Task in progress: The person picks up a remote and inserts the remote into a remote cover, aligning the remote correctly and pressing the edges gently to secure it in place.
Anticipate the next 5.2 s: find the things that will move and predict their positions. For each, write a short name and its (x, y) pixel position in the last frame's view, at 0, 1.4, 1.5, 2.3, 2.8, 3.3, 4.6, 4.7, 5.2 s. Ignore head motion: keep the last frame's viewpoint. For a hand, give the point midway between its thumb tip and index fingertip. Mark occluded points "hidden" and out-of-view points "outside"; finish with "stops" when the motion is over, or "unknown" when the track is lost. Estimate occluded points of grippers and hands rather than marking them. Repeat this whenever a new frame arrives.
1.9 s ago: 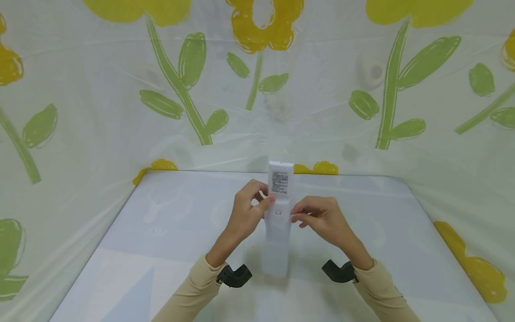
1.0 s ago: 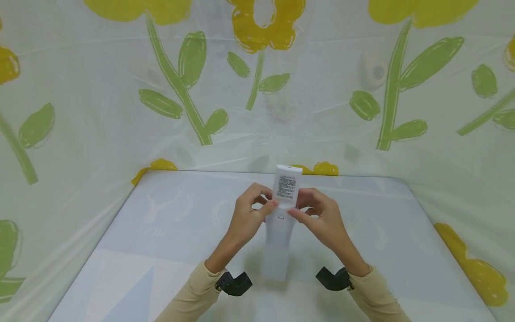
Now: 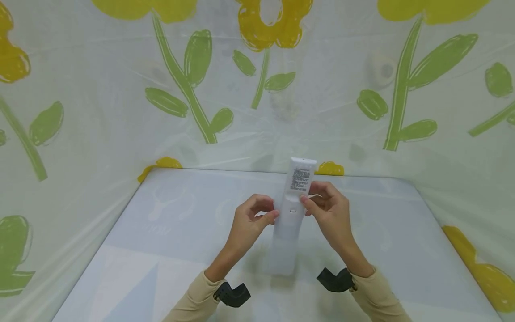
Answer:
white remote control: (294, 203) (289, 209) (287, 207) (284, 206) (284, 206) (289, 208) (289, 212) stops
left hand: (275, 209) (278, 201) (278, 200) (277, 197) (277, 197) (277, 197) (273, 205) (273, 206) (277, 200)
right hand: (302, 192) (295, 202) (294, 204) (297, 214) (296, 213) (299, 197) (293, 202) stops

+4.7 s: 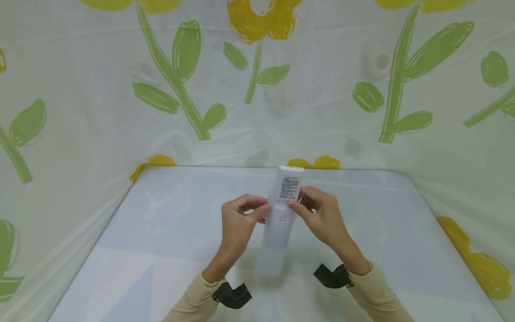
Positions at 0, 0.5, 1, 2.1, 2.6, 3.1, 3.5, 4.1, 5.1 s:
white remote control: (284, 212) (287, 211) (285, 209) (279, 221) (279, 219) (277, 219) (281, 221) (287, 218) (287, 224)
translucent remote cover: (275, 240) (275, 241) (285, 241) (269, 249) (270, 247) (273, 249) (274, 251) (278, 250) (280, 254)
left hand: (268, 205) (272, 198) (276, 197) (274, 207) (273, 206) (271, 204) (275, 208) (271, 213) (273, 215)
right hand: (288, 202) (292, 200) (298, 204) (293, 228) (293, 220) (291, 219) (294, 208) (299, 201) (294, 207)

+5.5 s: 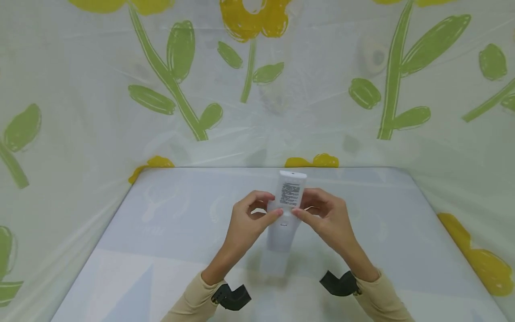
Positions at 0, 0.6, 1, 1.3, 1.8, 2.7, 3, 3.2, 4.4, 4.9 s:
right hand: (294, 205) (294, 219) (293, 221) (293, 217) (293, 214) (294, 198) (297, 195) (297, 191) (292, 198) (291, 206)

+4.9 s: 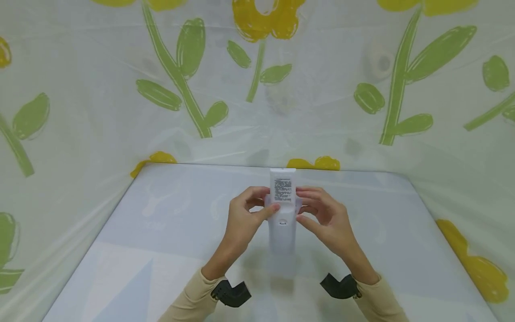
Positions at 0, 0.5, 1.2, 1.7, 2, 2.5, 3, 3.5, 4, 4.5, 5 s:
white remote control: (282, 214) (281, 217) (277, 223) (287, 222) (289, 218) (289, 224) (288, 226) (282, 219) (281, 221) (279, 226) (285, 225)
translucent remote cover: (282, 241) (277, 244) (271, 252) (281, 248) (283, 248) (287, 251) (284, 253) (282, 244) (280, 248) (275, 251) (281, 249)
left hand: (275, 200) (275, 202) (274, 207) (278, 207) (275, 210) (275, 212) (275, 211) (276, 204) (275, 199) (276, 204) (278, 207)
right hand: (296, 205) (295, 216) (293, 217) (301, 200) (304, 192) (300, 195) (298, 196) (295, 210) (297, 215) (297, 216) (298, 198)

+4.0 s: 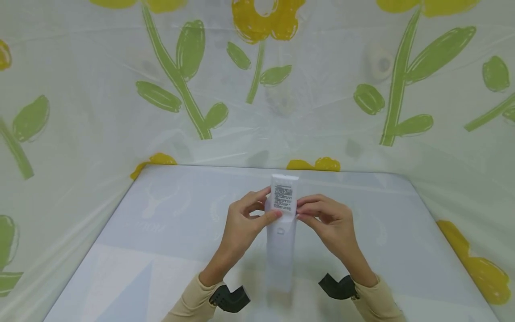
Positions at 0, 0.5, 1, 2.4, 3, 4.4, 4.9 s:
white remote control: (282, 223) (279, 227) (285, 227) (284, 230) (281, 227) (286, 231) (292, 236)
translucent remote cover: (280, 250) (275, 253) (282, 251) (282, 252) (277, 250) (282, 255) (291, 259)
left hand: (275, 201) (276, 206) (278, 208) (278, 207) (275, 202) (279, 209) (278, 215)
right hand: (297, 217) (298, 217) (298, 200) (295, 199) (300, 218) (299, 208) (301, 203)

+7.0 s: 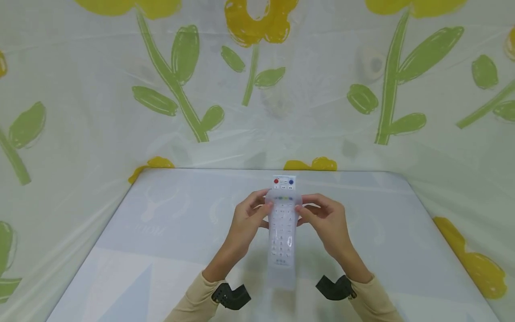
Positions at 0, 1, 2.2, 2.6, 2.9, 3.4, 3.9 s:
white remote control: (282, 223) (283, 233) (281, 239) (280, 236) (279, 239) (281, 238) (282, 236)
translucent remote cover: (282, 240) (281, 253) (280, 254) (280, 250) stops
left hand: (272, 199) (272, 211) (270, 206) (268, 200) stops
right hand: (296, 205) (297, 193) (298, 202) (295, 216) (292, 216) (293, 213) (295, 210)

